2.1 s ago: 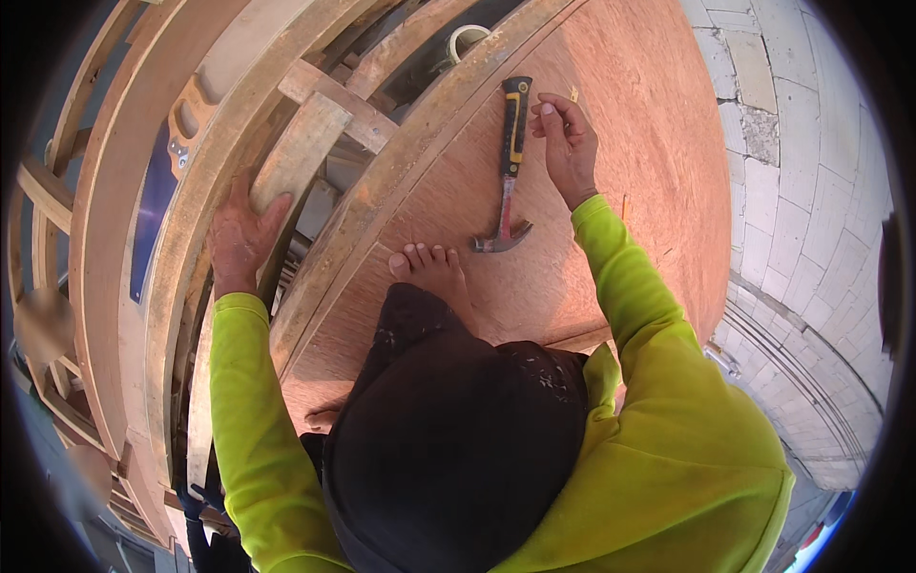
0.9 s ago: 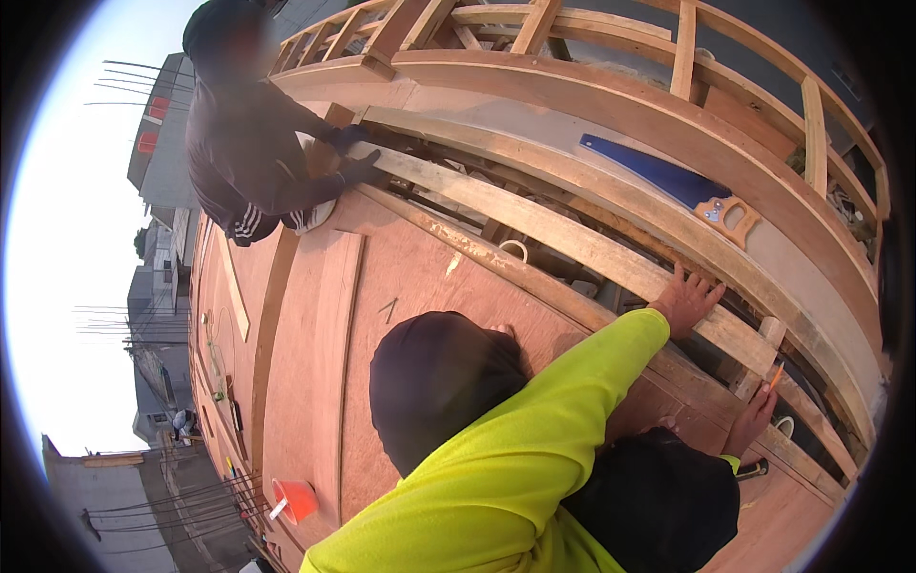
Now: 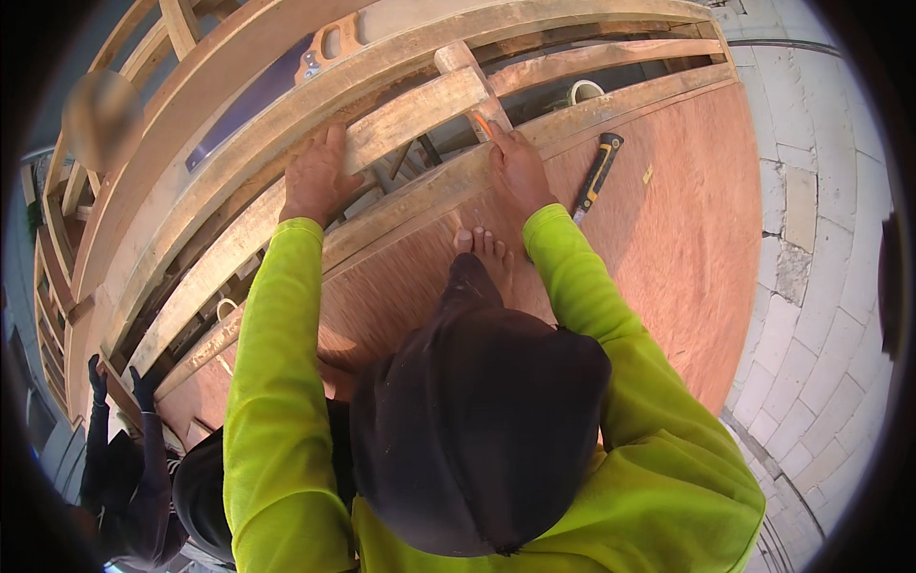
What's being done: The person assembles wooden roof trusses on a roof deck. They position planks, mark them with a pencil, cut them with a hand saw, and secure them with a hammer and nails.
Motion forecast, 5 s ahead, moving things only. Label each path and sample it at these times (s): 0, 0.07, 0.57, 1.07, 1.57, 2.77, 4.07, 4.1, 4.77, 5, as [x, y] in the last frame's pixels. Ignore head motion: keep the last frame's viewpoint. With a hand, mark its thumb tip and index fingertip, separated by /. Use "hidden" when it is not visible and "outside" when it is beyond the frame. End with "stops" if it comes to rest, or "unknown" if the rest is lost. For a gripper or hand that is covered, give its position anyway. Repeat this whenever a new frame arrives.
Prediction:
long pale wooden plank: [265, 215] [266, 215] [267, 211] [265, 216] [266, 217] [235, 215] [252, 306] [250, 310] [195, 302] [195, 319]
orange pencil: [484, 126] [481, 125] [481, 120] [482, 119] [484, 119] [628, 192] hidden hidden hidden hidden
left hand: [355, 178]/[341, 130] [355, 178]/[340, 128] [355, 172]/[343, 126] [359, 177]/[343, 123] [358, 176]/[342, 123] [347, 159]/[326, 112] [381, 91]/[360, 95] [378, 94]/[359, 98] [197, 285]/[181, 275] [194, 300]/[176, 295]
right hand: [496, 150]/[489, 126] [493, 151]/[487, 126] [492, 148]/[490, 121] [495, 147]/[492, 120] [495, 147]/[492, 122] [621, 204]/[627, 191] outside outside [208, 100]/[217, 90] [354, 48]/[354, 42]

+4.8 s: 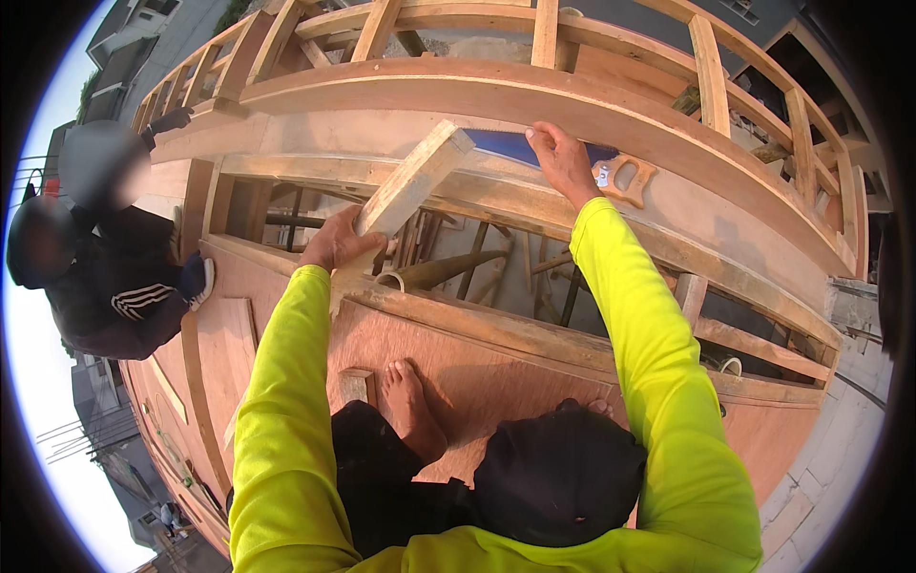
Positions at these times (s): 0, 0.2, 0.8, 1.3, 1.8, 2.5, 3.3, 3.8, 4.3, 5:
long pale wooden plank: [361, 246] [337, 249] [319, 238] [325, 222] [327, 198] [289, 284] [322, 271] [326, 270] [336, 276] [335, 271]
blue hand saw with wooden handle: [527, 148] [527, 148] [552, 157] [563, 156] [446, 88] [312, 98] [377, 57] [348, 76] [343, 86] [330, 64]
left hand: [380, 240]/[366, 211] [355, 239]/[337, 213] [344, 230]/[319, 204] [339, 230]/[315, 219] [334, 209]/[315, 197] [337, 205]/[321, 201] [374, 184]/[343, 183] [361, 146]/[363, 154] [363, 134]/[369, 153] [362, 134]/[366, 152]
right hand: [534, 133]/[538, 127] [629, 195]/[630, 187] [636, 218]/[625, 191] [642, 198]/[638, 188] [599, 138]/[592, 123] [404, 86]/[414, 64] [497, 35]/[478, 24] [425, 43]/[418, 32] [415, 51]/[411, 41] [440, 12]/[427, 5]

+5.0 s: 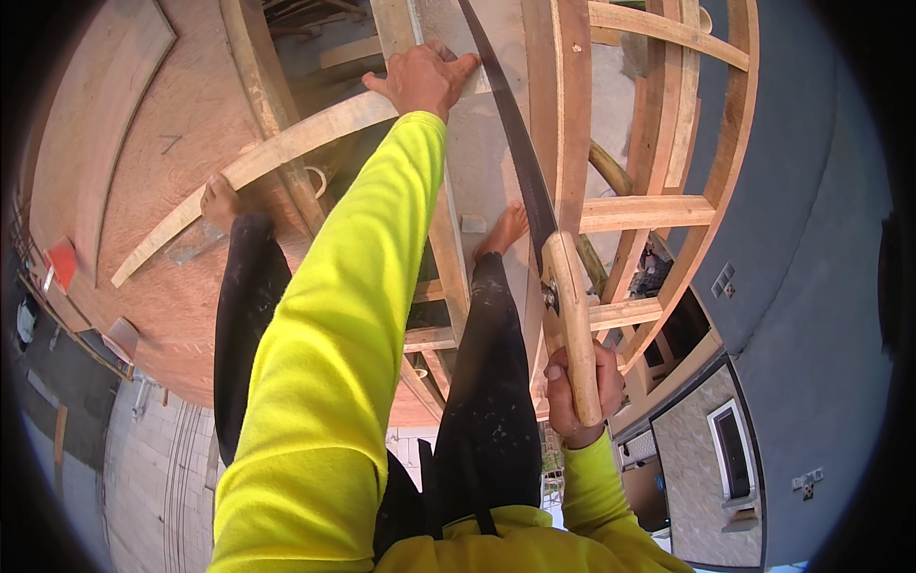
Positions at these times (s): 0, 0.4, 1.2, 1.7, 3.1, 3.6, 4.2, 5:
long pale wooden plank: [291, 143] [288, 145] [293, 143] [287, 146] [298, 143] [298, 139] [317, 128] [300, 140]
blue hand saw with wooden handle: [538, 208] [531, 180] [514, 125] [515, 150] [531, 203] [531, 207] [489, 47] [505, 99]
left hand: [473, 60]/[450, 64] [476, 63]/[453, 67] [471, 67]/[451, 75] [438, 108]/[433, 73] [440, 117]/[436, 85] [439, 113]/[437, 77] [441, 97]/[439, 65] [442, 112]/[440, 79]
right hand: [551, 360]/[568, 343] [552, 338]/[570, 323] [539, 289]/[551, 273] [544, 309]/[551, 297] [552, 378]/[557, 361] [554, 363]/[558, 348] [515, 182]/[521, 176] [536, 236]/[542, 227]

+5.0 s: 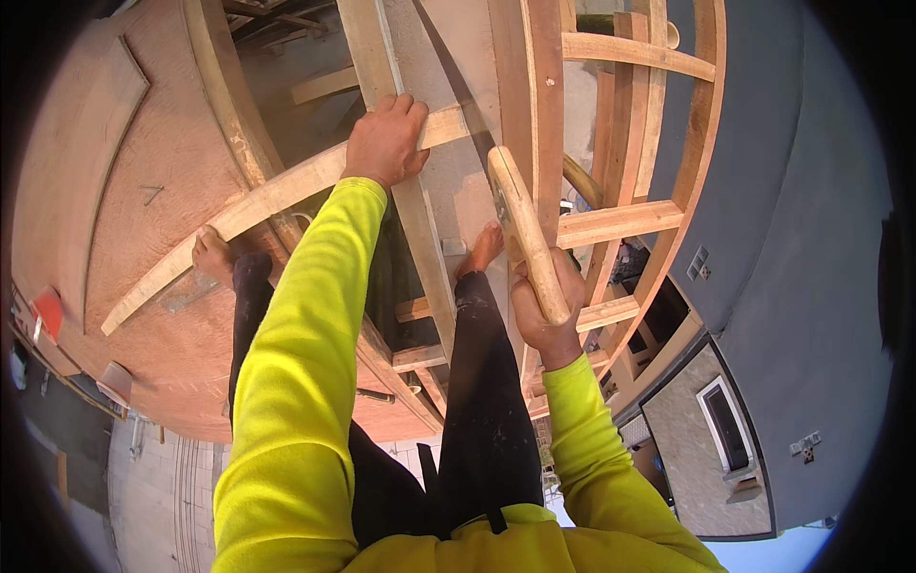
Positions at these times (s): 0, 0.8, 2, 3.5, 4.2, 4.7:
long pale wooden plank: [286, 189] [282, 190] [283, 187] [297, 174] stops
blue hand saw with wooden handle: [487, 148] [506, 228] [507, 244] [472, 97] [506, 263] [487, 186]
left hand: [422, 152]/[417, 119] [415, 131]/[411, 102] [413, 145]/[407, 117] [426, 144]/[422, 109] [405, 142]/[403, 106] [403, 153]/[403, 113]
right hand: [522, 274]/[527, 267] [540, 379]/[541, 366] [539, 390]/[539, 374] [496, 218]/[504, 215] [550, 409]/[544, 396] [512, 318]/[519, 311]

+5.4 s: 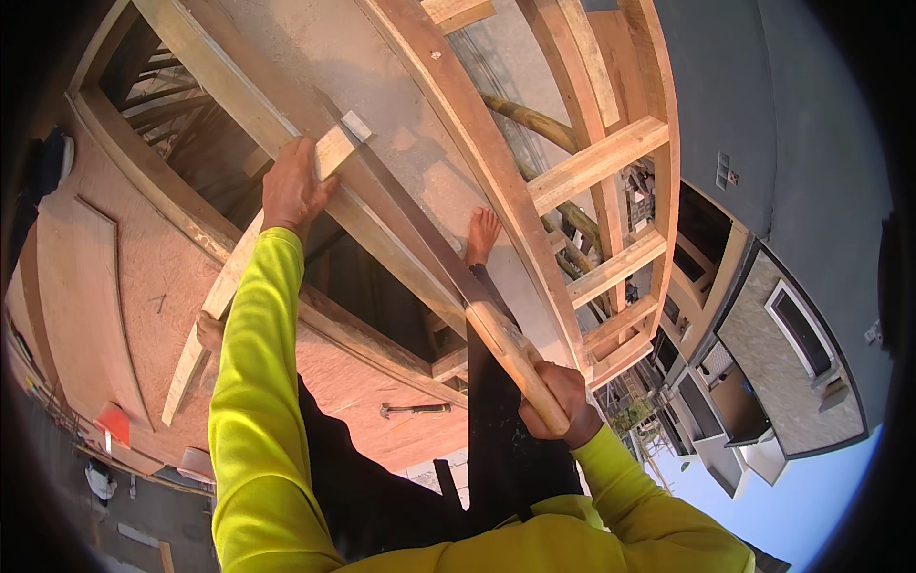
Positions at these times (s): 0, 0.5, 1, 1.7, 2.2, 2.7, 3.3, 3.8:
blue hand saw with wooden handle: [444, 255] [446, 251] [389, 158] [470, 275] [450, 241] [379, 157] [414, 217] [443, 170]
right hand: [532, 394]/[527, 383] [524, 386]/[517, 371] [457, 276]/[466, 265] [526, 395]/[522, 381] [516, 359]/[512, 346] [456, 268]/[470, 259] [489, 334]/[498, 325] [489, 277]/[494, 262]

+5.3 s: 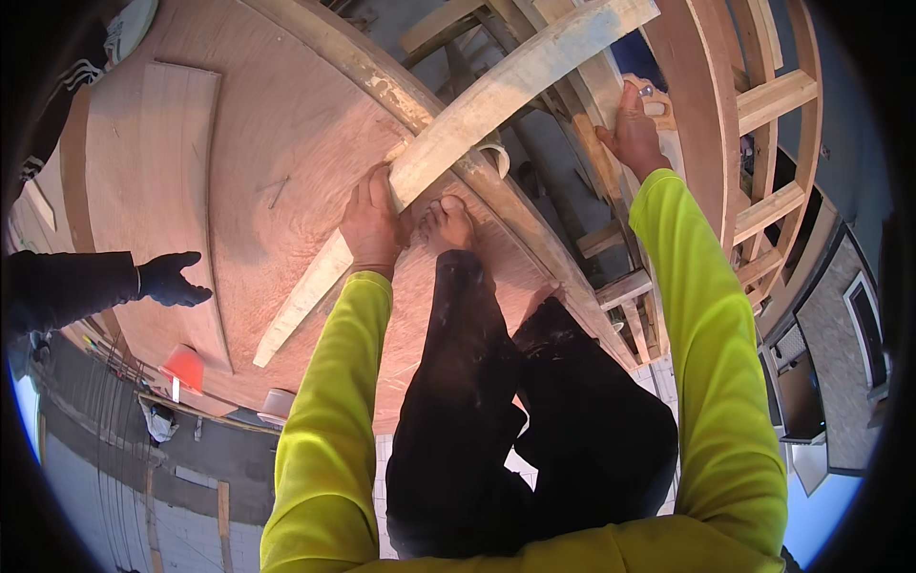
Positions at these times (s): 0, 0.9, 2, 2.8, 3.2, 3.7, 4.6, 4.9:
long pale wooden plank: [437, 150] [598, 355] [589, 248] [581, 170] [585, 160] [585, 160] [573, 147] [567, 146]
blue hand saw with wooden handle: [640, 79] [629, 39] stops
claw hammer with black and yellow grip: [563, 339] [563, 339] [563, 339] [563, 339] [559, 334] [573, 346] [602, 323] [601, 340]
left hand: [408, 197]/[388, 165] [634, 377]/[655, 368] [582, 238]/[610, 240] [534, 144]/[576, 135] [534, 138]/[582, 124] [541, 143]/[581, 130] [534, 138]/[576, 128] [525, 137]/[569, 124]
right hand: [598, 127]/[624, 81] [763, 387]/[765, 371] [638, 356]/[638, 339] [614, 290]/[607, 276] [558, 331]/[570, 324] [563, 349]/[559, 344] [596, 321]/[583, 318] [599, 336]/[590, 328]

